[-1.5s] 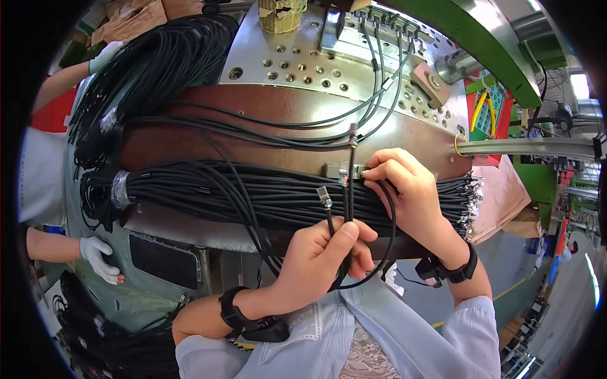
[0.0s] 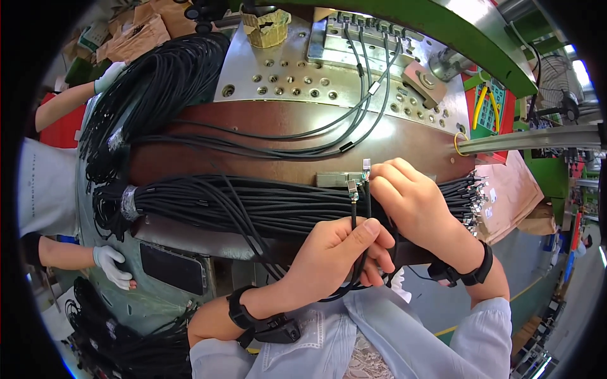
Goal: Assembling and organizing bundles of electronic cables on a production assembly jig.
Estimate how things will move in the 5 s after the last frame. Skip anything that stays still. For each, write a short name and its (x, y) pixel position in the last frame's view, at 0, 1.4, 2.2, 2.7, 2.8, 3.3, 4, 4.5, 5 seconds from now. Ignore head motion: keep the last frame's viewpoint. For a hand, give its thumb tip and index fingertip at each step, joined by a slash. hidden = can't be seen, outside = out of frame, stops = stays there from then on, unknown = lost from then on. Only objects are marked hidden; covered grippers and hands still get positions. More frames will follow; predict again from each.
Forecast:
slotted metal jig bar: (365, 179) (381, 173) (369, 177) (372, 178) (372, 178) (372, 178) (369, 96) (364, 57) (370, 50)
slotted metal jig bar: (370, 24) (370, 24) (373, 39) (374, 47) (374, 49) (367, 115) (377, 119) stops
bunch of four black cables: (308, 145) (308, 145) (330, 150) (335, 132) (341, 151) (67, 94) hidden hidden hidden
bunch of four black cables: (332, 289) (351, 289) (329, 276) (320, 285) (320, 285) (320, 285) (343, 141) (326, 148) (320, 156)
black plastic molding runner: hidden hidden hidden hidden hidden (370, 128) (383, 128) stops
left hand: (369, 222)/(387, 245) (428, 234)/(409, 264) (381, 67)/(394, 89) (389, 62)/(404, 80) (390, 93)/(403, 107) (58, 98)/(77, 96) (374, 42)/(386, 64) (346, 45)/(360, 30) (322, 53)/(338, 23)
right hand: (384, 194)/(382, 184) (418, 194)/(420, 186) (418, 191)/(417, 181) (416, 59)/(419, 46) (405, 65)/(409, 53) (402, 134)/(400, 117) (391, 46)/(391, 39) (391, 58)/(386, 47) (397, 68)/(407, 45)

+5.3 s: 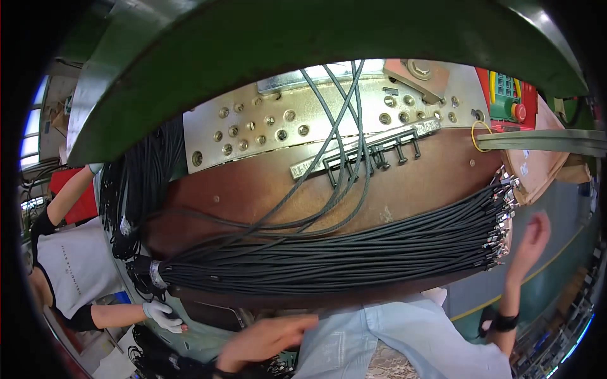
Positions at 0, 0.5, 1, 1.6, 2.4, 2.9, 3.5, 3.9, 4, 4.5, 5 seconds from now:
slotted metal jig bar: (366, 145) (366, 145) (366, 145) (373, 143) (390, 140) (384, 201) (381, 208) stops
bunch of four black cables: hidden hidden hidden hidden hidden (338, 323) (307, 336) (313, 341) (318, 342) (329, 335) (344, 334)
black plastic molding runner: (374, 155) (374, 155) (374, 155) (415, 178) hidden hidden hidden hidden hidden hidden hidden
left hand: (292, 337)/(300, 324) (279, 281)/(275, 270) (322, 317)/(320, 294) (311, 257)/(304, 223) (364, 274)/(350, 261) (418, 276)/(431, 279) (362, 272)/(386, 271) (371, 275)/(390, 279) (374, 278)/(392, 282) (351, 270)/(382, 273) (325, 295)/(364, 264)
right hand: (522, 229)/(527, 217) (451, 250)/(455, 235) (463, 268)/(464, 254) (459, 169)/(438, 146) (430, 157)/(423, 139) (440, 194)/(428, 181) (420, 229)/(410, 220) (408, 215)/(402, 218) (405, 212)/(398, 216) (382, 220)/(381, 219) (398, 218)/(394, 215)

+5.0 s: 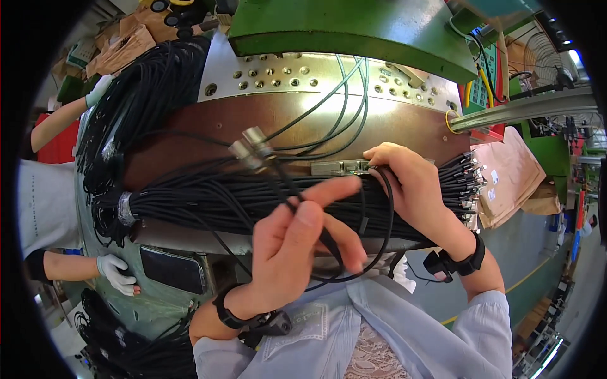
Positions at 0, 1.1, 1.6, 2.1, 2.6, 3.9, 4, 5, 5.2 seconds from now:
slotted metal jig bar: hidden hidden hidden (343, 32) (341, 30) (352, 117) stops
bunch of four black cables: (303, 147) (303, 147) (303, 147) (320, 145) (323, 153) (158, 100) stops
bunch of four black cables: (327, 275) (336, 292) (354, 276) (329, 268) (329, 268) (299, 144) (300, 144) (311, 150) (311, 150)
left hand: (321, 202)/(355, 190) (386, 206)/(412, 219) (378, 190)/(388, 181) (366, 50)/(380, 67) (362, 52)/(380, 72) (344, 18)/(360, 37) (343, 21)/(359, 40) (277, 256)/(289, 206) (261, 272)/(258, 253)
right hand: (380, 171)/(379, 163) (402, 173)/(400, 166) (414, 174)/(412, 167) (427, 85)/(421, 71) (398, 35)/(401, 22) (393, 26)/(381, 24) (386, 25)/(378, 20) (496, 184)/(496, 164) (476, 230)/(480, 220)

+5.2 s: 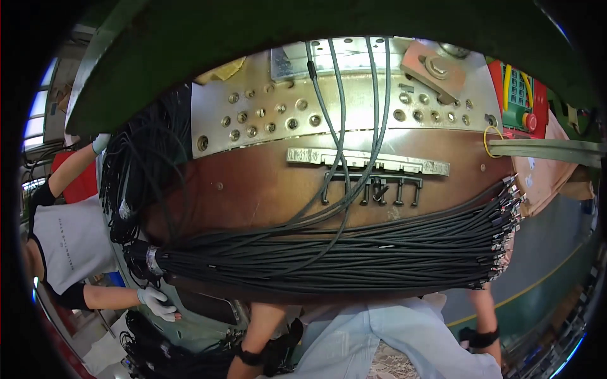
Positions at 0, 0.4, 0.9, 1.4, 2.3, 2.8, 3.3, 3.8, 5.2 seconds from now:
slotted metal jig bar: (369, 161) (369, 161) (369, 161) (385, 150) (390, 147) (386, 209) (364, 223) (365, 227) (379, 221)
bunch of four black cables: hidden hidden hidden hidden (414, 250) (320, 317) (331, 328) (336, 338) (355, 339)
black plastic molding runner: (374, 188) (374, 188) (374, 188) (417, 191) hidden hidden hidden hidden hidden
left hand: (295, 294)/(293, 276) (278, 272)/(276, 259) (313, 300)/(309, 282) (360, 252)/(340, 209) (445, 260)/(430, 248) (373, 292)/(394, 288) (330, 285)/(359, 274) (351, 283)/(379, 296) (382, 337)/(407, 326)
right hand: (512, 249)/(517, 238) (455, 245)/(466, 227) (456, 277)/(458, 263) (457, 170)/(464, 152) (413, 158)/(400, 131) (435, 202)/(426, 187) (388, 222)/(385, 219) (372, 227)/(369, 228) (420, 221)/(417, 218)

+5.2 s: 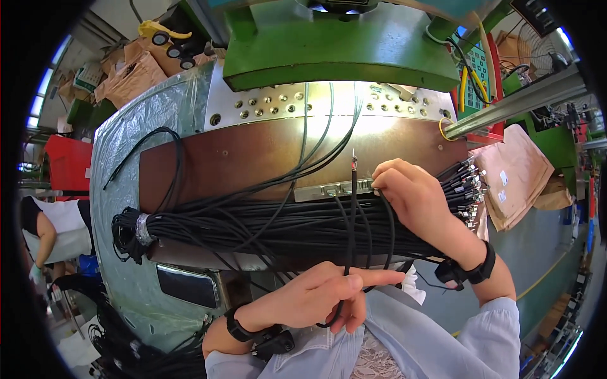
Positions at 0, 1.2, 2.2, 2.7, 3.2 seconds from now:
slotted metal jig bar: hidden hidden hidden (329, 69) (343, 126)
bunch of four black cables: (294, 173) (299, 171) (336, 126) (252, 226) (154, 132)
bunch of four black cables: (337, 298) (301, 309) (301, 309) (301, 309) (308, 295)
black plastic molding runner: hidden hidden hidden (329, 76) (351, 134)
left hand: (365, 275)/(389, 283) (330, 128)/(346, 140) (362, 67)/(372, 76) (234, 151)/(261, 195) (155, 165)/(177, 178)
right hand: (387, 187)/(383, 181) (375, 99)/(373, 106) (393, 39)/(393, 31) (359, 69)/(368, 82) (383, 182)/(364, 168)

